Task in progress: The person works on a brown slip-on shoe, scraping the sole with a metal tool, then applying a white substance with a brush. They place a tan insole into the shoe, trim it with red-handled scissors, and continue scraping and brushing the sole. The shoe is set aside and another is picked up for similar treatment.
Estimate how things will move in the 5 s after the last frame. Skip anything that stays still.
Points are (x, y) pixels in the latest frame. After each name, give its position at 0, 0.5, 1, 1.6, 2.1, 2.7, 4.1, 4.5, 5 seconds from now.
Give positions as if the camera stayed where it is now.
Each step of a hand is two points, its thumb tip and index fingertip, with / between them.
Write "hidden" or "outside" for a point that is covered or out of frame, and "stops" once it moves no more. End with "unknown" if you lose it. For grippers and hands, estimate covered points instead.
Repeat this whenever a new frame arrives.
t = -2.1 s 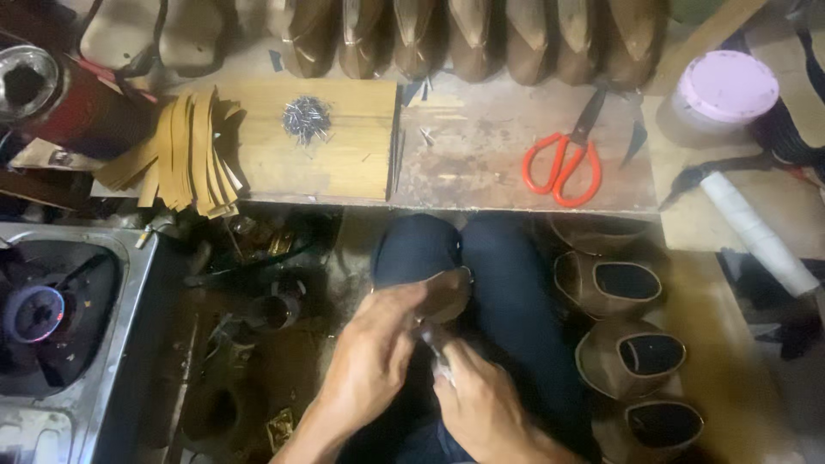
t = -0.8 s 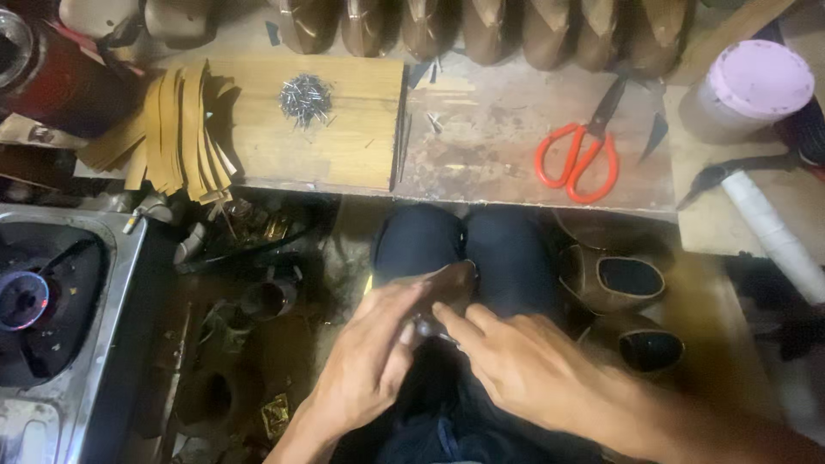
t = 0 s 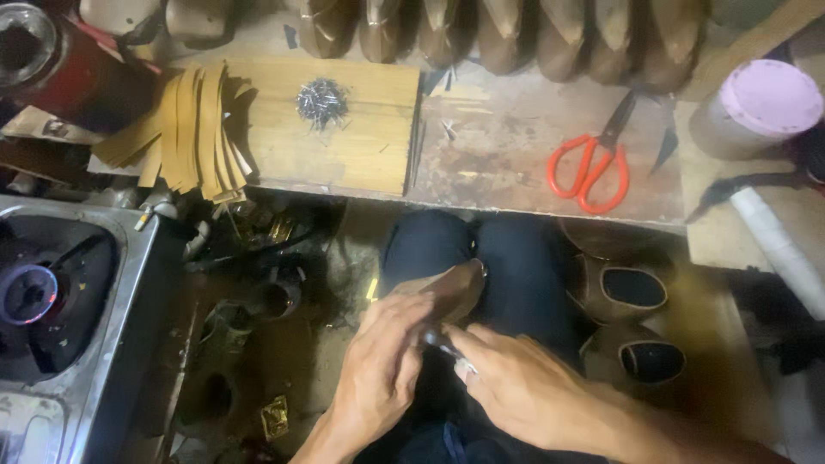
brown slip-on shoe on a last: (438, 294) (444, 292) (446, 294) (449, 288) (438, 294) (483, 273) (489, 259) stops
metal lasting pliers: (454, 354) (453, 352) (450, 364) (454, 371) (467, 388) (500, 404) (508, 384) stops
hammer with white handle: (773, 238) (773, 238) (773, 238) (773, 238) (773, 238) (773, 238) (698, 310) (569, 342) (569, 365)
left hand: (415, 340)/(425, 304) (421, 339)/(434, 304) (418, 346)/(437, 309) (421, 345)/(436, 298) (390, 308)/(404, 284) (440, 316)/(431, 256) (449, 296)/(428, 236) stops
right hand: (465, 381)/(443, 337) (464, 381)/(457, 352) (445, 385)/(442, 358) (453, 394)/(441, 375) (479, 404)/(471, 376) (509, 424)/(500, 383) (605, 361)/(581, 307) (550, 385)/(521, 343) (533, 389)/(509, 343)

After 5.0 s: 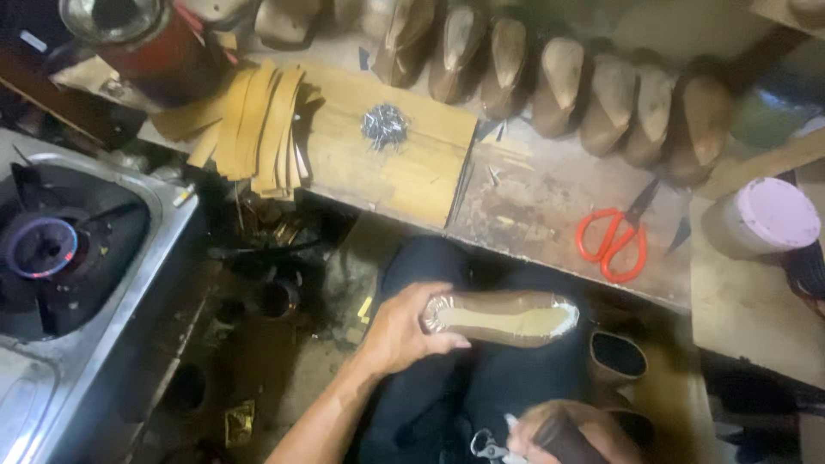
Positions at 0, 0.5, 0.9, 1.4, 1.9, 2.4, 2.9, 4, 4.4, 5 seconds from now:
brown slip-on shoe on a last: (500, 318) (499, 315) (501, 318) (502, 317) (507, 315) (500, 316) (503, 319) (510, 325) (514, 328) (509, 333)
hammer with white handle: (563, 441) (501, 403) (581, 412) (500, 356) (496, 347) (552, 380) (563, 373) (578, 377) (589, 385) (588, 368)
left hand: (459, 345)/(445, 285) (456, 338)/(447, 281) (458, 348)/(445, 288) (462, 352)/(448, 290) (461, 350)/(447, 289) (461, 351)/(447, 289) (467, 348)/(453, 292) (474, 326)/(489, 288) (488, 333)/(497, 290) (538, 370)/(518, 307)
right hand: (538, 462)/(523, 414) (479, 395)/(474, 356) (516, 408)/(517, 363) (491, 393)/(492, 354) (484, 375)/(488, 346) (516, 421)/(501, 391) (526, 392)/(538, 362) (560, 401)/(569, 376) (565, 407)/(576, 379) (558, 384)/(565, 381)

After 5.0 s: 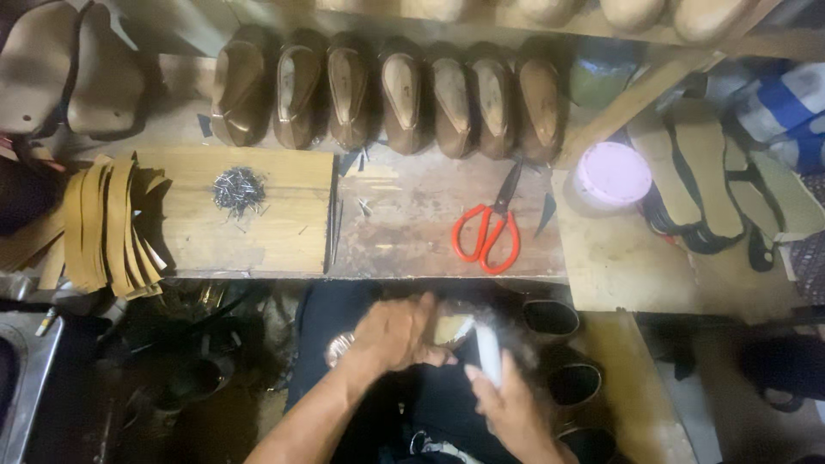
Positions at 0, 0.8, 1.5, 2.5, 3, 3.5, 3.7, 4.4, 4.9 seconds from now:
brown slip-on shoe on a last: (419, 338) (385, 362) (385, 367) (372, 368) (359, 327) (395, 333) (392, 333) (428, 376) (420, 341)
hammer with white handle: (489, 351) (559, 369) (515, 385) (547, 383) (555, 355) (502, 351) (536, 371) (536, 393) (497, 356)
left hand: (449, 365)/(424, 310) (481, 354)/(469, 339) (389, 367)/(396, 341) (335, 320)/(371, 321) (456, 357)/(460, 298) (427, 352)/(429, 295) (419, 350)/(424, 297) (419, 407)/(423, 342) (421, 367)/(422, 310)
right hand: (473, 371)/(484, 363) (537, 397)/(544, 370) (491, 392)/(493, 348) (470, 374)/(479, 341) (524, 387)/(531, 354) (498, 384)/(513, 351) (506, 388)/(520, 352) (517, 418)/(530, 396) (485, 378)/(498, 361)

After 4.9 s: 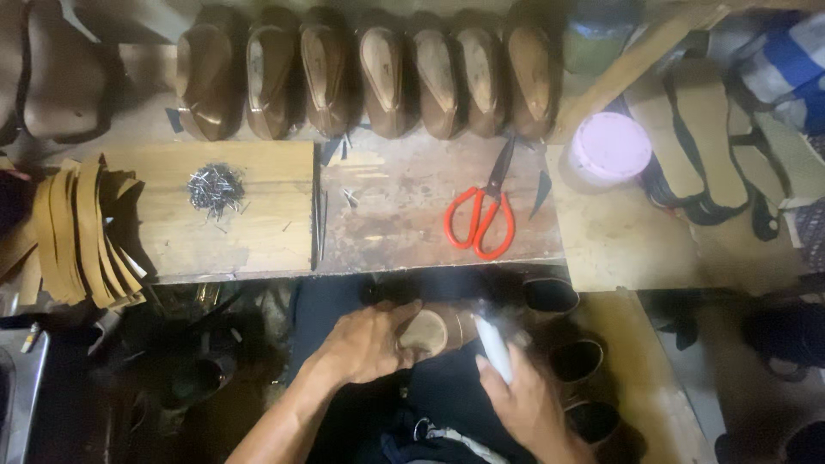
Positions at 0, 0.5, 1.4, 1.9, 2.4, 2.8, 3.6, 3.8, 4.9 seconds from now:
brown slip-on shoe on a last: (415, 331) (414, 330) (396, 320) stops
hammer with white handle: (494, 345) (509, 365) (582, 250) stops
tan strip: hidden hidden hidden hidden hidden hidden outside outside (4, 214)
left hand: (417, 357)/(416, 299) (409, 355)/(412, 300) outside unknown
right hand: (484, 364)/(496, 346) (506, 384)/(519, 358) (556, 300)/(563, 277) (414, 386)/(411, 363) (416, 377)/(412, 359) (418, 372)/(412, 349) (407, 353)/(396, 327) (396, 350)/(390, 327) (413, 354)/(404, 330)

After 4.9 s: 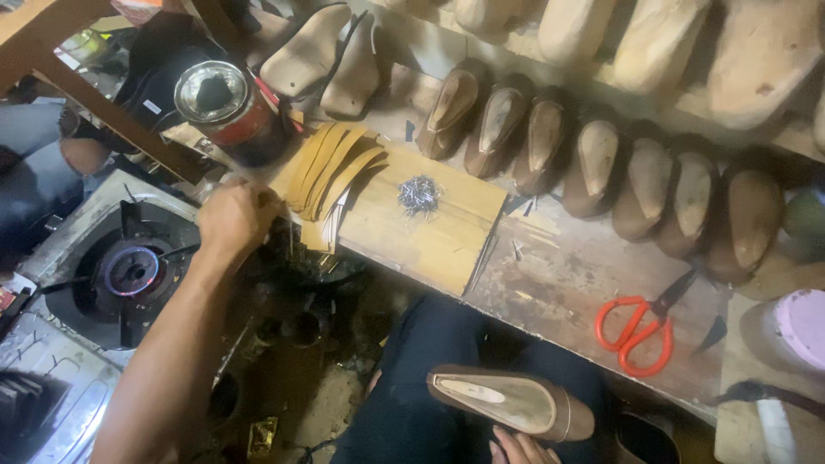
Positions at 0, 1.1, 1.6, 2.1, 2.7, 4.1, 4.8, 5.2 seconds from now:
brown slip-on shoe on a last: (511, 402) (511, 402) (511, 402) (511, 402) (511, 402) (510, 374) (510, 381) (506, 386)
tan strip: (282, 175) (283, 178) (269, 175) (240, 120) (119, 244) (584, 429) (505, 396) (509, 397)
left hand: (285, 200)/(278, 194) (278, 212)/(277, 198) (259, 195)/(254, 187) (197, 161)/(197, 162) (103, 275)/(87, 268) (450, 413)/(474, 371) (447, 343)/(464, 341) (460, 364)/(467, 341)
right hand: (487, 441)/(488, 412) (487, 445)/(487, 414) (487, 448)/(489, 420) (490, 445)/(495, 420) (488, 436)/(490, 407) outside/(658, 459) (563, 429)/(559, 417) (562, 427)/(560, 415)

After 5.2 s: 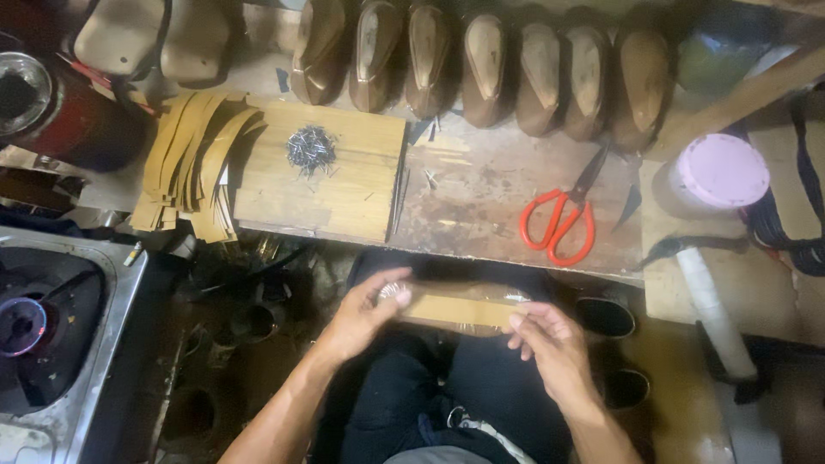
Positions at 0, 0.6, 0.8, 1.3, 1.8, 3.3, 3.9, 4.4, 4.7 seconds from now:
hammer with white handle: (708, 300) (708, 300) (708, 300) (673, 303) (522, 375) (581, 399) (468, 331) (553, 354) (669, 346)
left hand: (406, 296)/(411, 273) (415, 302)/(413, 279) (413, 301)/(411, 280) (414, 295)/(413, 272) (414, 294)/(413, 273) (410, 290)/(409, 273) (388, 270)/(414, 269) (418, 289)/(414, 274) (423, 303)/(420, 267)
right hand: (516, 321)/(514, 312) (517, 322)/(514, 312) (604, 311)/(616, 299) (669, 334)/(702, 299) (504, 383)/(505, 348) (536, 380)/(540, 353) (464, 355)/(474, 342) (539, 377)/(544, 368) (652, 366)/(674, 361)

